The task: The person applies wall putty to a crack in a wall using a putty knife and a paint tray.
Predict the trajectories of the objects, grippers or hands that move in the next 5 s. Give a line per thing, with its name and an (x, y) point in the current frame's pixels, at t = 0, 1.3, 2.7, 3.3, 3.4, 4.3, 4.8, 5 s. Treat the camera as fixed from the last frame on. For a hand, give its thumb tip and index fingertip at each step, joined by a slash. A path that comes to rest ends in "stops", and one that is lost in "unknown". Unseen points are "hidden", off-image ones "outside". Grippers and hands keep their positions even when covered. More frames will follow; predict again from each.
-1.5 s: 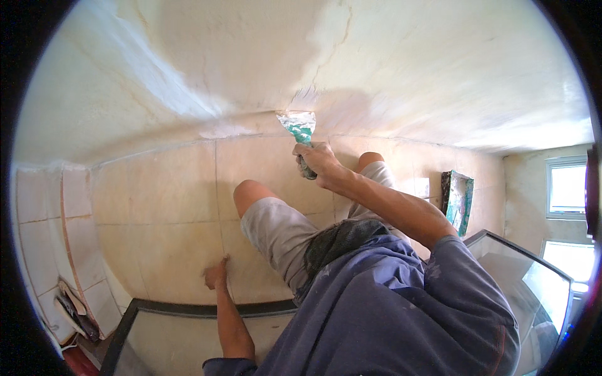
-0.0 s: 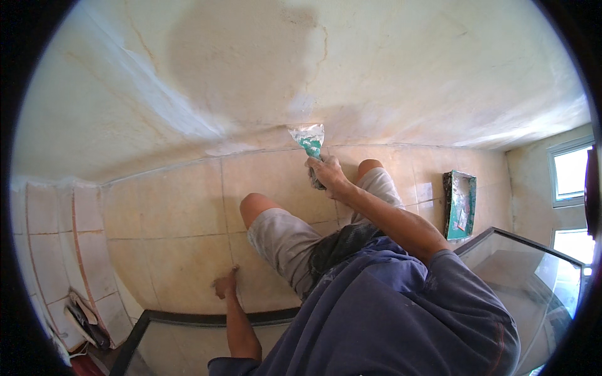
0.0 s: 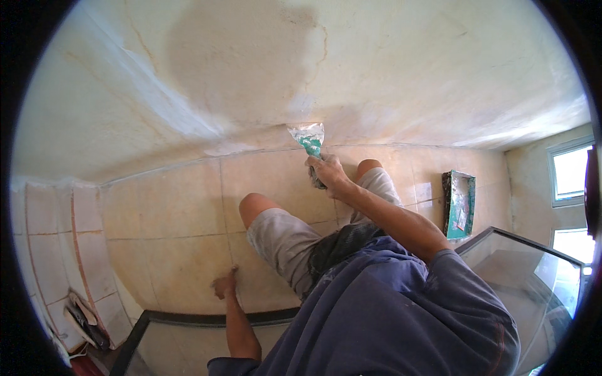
green-handled putty knife: (312, 149) (312, 157) (428, 191) (442, 224) (443, 224) (448, 213) (458, 199) (458, 202)
green paint tray: (459, 205) (459, 205) (459, 205) (451, 215) stops
left hand: (237, 268)/(210, 287) (233, 271)/(208, 288) (240, 282)/(220, 283) (262, 287)/(238, 289) (265, 287)/(241, 290) (362, 235)/(340, 242) (463, 199)/(456, 206) (461, 206)/(456, 210)
right hand: (308, 159)/(309, 165) (307, 171)/(308, 174) (414, 195)/(416, 200) (433, 229)/(435, 230) (434, 229)/(436, 229) (449, 220)/(445, 223) (459, 204)/(453, 210) (460, 219)/(457, 221)

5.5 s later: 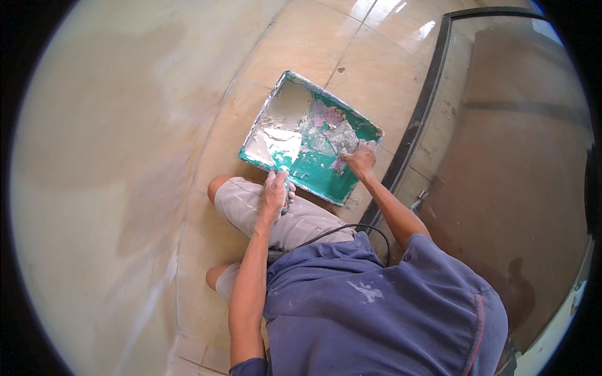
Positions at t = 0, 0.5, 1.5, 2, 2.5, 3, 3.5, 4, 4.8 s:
flat metal scraper with orange edge: (341, 139) (318, 138) (293, 135) (274, 123) (282, 119) (305, 117) (301, 132) (282, 140) (312, 132)
left hand: (285, 172)/(286, 179) (283, 172)/(289, 177) (283, 171)/(288, 177) (285, 171)/(290, 176) (286, 170)/(291, 175) (285, 170)/(293, 176) (284, 169)/(292, 176) (279, 169)/(289, 177) (294, 173)/(284, 167)
right hand: (347, 152)/(359, 144) (328, 150)/(326, 141) (304, 146)/(297, 140) (287, 128)/(283, 124) (297, 124)/(294, 118) (319, 112)/(317, 116) (313, 131)/(312, 133) (303, 150)/(303, 149) (331, 144)/(324, 139)

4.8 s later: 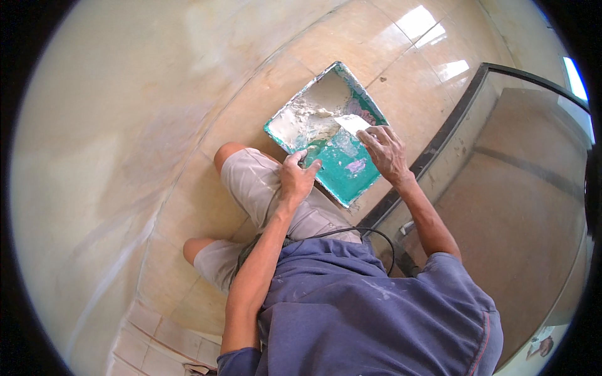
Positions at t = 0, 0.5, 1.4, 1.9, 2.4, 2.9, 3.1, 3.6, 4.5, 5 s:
green-handled putty knife: (313, 149) (315, 151) (329, 146) (343, 129) (326, 121) (318, 123) (316, 128) (249, 162) (162, 191) (185, 197)
flat metal scraper with orange edge: (354, 126) (328, 110) (361, 141) stops
left hand: (317, 163)/(307, 154) (320, 167)/(309, 154) (332, 167)/(326, 168) (219, 184)/(211, 171) (195, 275)/(193, 274) (218, 283)/(215, 284) (234, 286)/(229, 288) (249, 282)/(242, 287) (230, 291)/(230, 298) (231, 291)/(228, 300)
right hand: (367, 143)/(362, 136) (333, 110)/(331, 106) (331, 161)/(330, 167) (347, 139)/(352, 137) (333, 130)/(338, 129) (324, 134)/(328, 130) (324, 139)/(330, 129) (264, 175)/(267, 171) (160, 189)/(162, 189) (189, 201)/(193, 202)

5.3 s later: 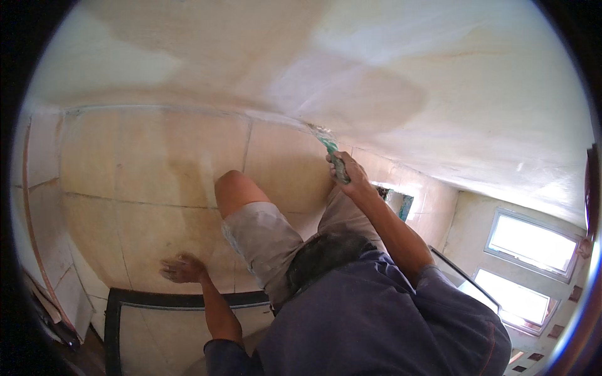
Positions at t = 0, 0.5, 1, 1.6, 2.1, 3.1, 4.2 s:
green-handled putty knife: (330, 148) (326, 159) (322, 146) (312, 157) (324, 142) (317, 149) (313, 161)
left hand: (176, 255)/(161, 261) (178, 254)/(161, 261) (186, 255)/(160, 267) (191, 259)/(170, 264) stops
right hand: (338, 154)/(333, 155) (331, 168)/(325, 170) (324, 149)/(317, 150) (313, 161)/(307, 163) (327, 143)/(325, 147) (316, 155)/(309, 160) (311, 167)/(307, 171)

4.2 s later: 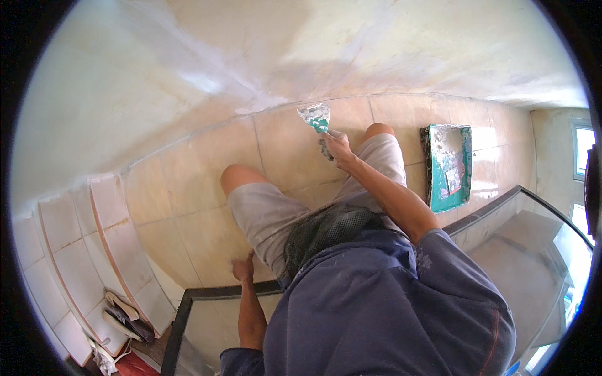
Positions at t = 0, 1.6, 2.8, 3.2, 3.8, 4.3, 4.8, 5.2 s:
green-handled putty knife: (321, 127) (326, 125) (356, 99) (337, 120) (348, 122) (335, 116) (338, 109) (351, 88)
left hand: (253, 252)/(235, 260) (252, 254)/(234, 261) (252, 251)/(234, 260) (249, 259)/(229, 265) (247, 253)/(237, 254) (253, 254)/(241, 256) (259, 264)/(254, 259) (264, 267)/(262, 261)
right hand: (321, 133)/(320, 139) (324, 133)/(324, 139) (358, 118)/(354, 121) (335, 125)/(336, 129) (351, 128)/(348, 134) (333, 123)/(332, 129) (335, 114)/(335, 123) (347, 87)/(345, 94)

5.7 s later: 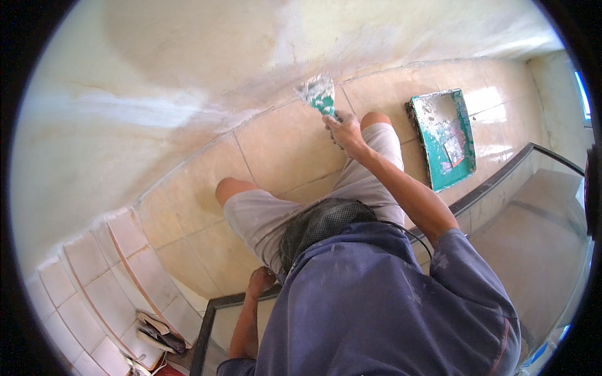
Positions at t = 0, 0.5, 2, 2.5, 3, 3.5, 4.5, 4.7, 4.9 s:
green-handled putty knife: (325, 107) (312, 98) (311, 95) (313, 124) (293, 117) (283, 101) (321, 103) (318, 91) (336, 93)
left hand: (273, 274)/(269, 274) (282, 288)/(277, 282) (281, 282)/(281, 277) (283, 281)/(282, 279) (282, 284)/(281, 279) (283, 276)/(281, 271) (278, 284)/(275, 279) stops
right hand: (325, 119)/(327, 124) (308, 90)/(309, 93) (314, 103)/(313, 113) (315, 130)/(316, 137) (292, 123)/(293, 129) (281, 110)/(281, 118) (321, 105)/(322, 108) (317, 81)/(318, 85) (338, 103)/(336, 109)

